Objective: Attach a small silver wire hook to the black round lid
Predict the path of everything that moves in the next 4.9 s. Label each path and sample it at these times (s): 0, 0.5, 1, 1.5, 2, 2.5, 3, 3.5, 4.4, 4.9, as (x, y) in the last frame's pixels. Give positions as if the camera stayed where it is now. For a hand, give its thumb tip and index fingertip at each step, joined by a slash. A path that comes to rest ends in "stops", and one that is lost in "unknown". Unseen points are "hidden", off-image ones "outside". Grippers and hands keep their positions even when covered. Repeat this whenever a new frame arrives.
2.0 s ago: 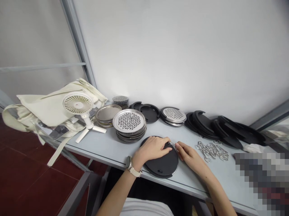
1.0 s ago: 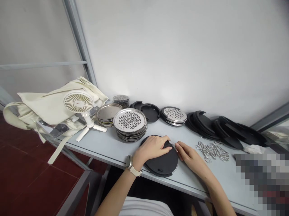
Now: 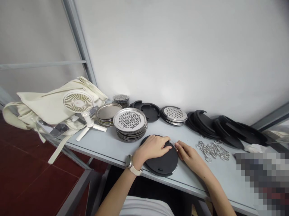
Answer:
right hand: (176, 144)/(179, 153) (176, 144)/(180, 152) (176, 145)/(179, 153) (175, 144)/(179, 152) (176, 144)/(179, 152) (178, 143)/(181, 151) (175, 145)/(177, 151) (173, 144)/(174, 149) (173, 146)/(176, 152) (175, 144)/(177, 151)

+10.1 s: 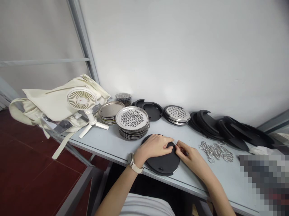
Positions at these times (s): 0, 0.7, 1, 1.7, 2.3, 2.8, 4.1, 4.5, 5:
left hand: (170, 148)/(175, 144) (171, 146)/(168, 142) (173, 148)/(170, 143) (171, 148)/(171, 144) (176, 151)/(171, 137) (171, 151)/(172, 142) (170, 149)/(173, 142) (167, 146)/(172, 145) (167, 147)/(172, 144)
right hand: (176, 148)/(182, 154) (177, 145)/(179, 153) (177, 146)/(178, 153) (178, 145)/(177, 152) (180, 144)/(175, 141) (177, 144)/(171, 142) (177, 145)/(171, 139) (177, 145)/(172, 141) (175, 143)/(176, 149)

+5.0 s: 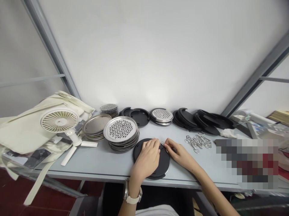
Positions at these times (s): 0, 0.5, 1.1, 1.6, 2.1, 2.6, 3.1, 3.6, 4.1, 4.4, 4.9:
left hand: (159, 150)/(163, 146) (160, 150)/(164, 147) (160, 150)/(164, 147) (160, 150)/(164, 147) (160, 150)/(164, 147) (159, 151)/(167, 143) (160, 151)/(165, 144) (161, 152)/(166, 147) (161, 152)/(167, 145) stops
right hand: (165, 145)/(167, 150) (165, 145)/(170, 153) (165, 146)/(171, 153) (166, 147)/(172, 153) (165, 146)/(171, 153) (166, 146)/(167, 153) (166, 147)/(171, 154) (166, 147)/(172, 154) (167, 148)/(172, 155) (167, 148)/(169, 154) (167, 146)/(171, 152)

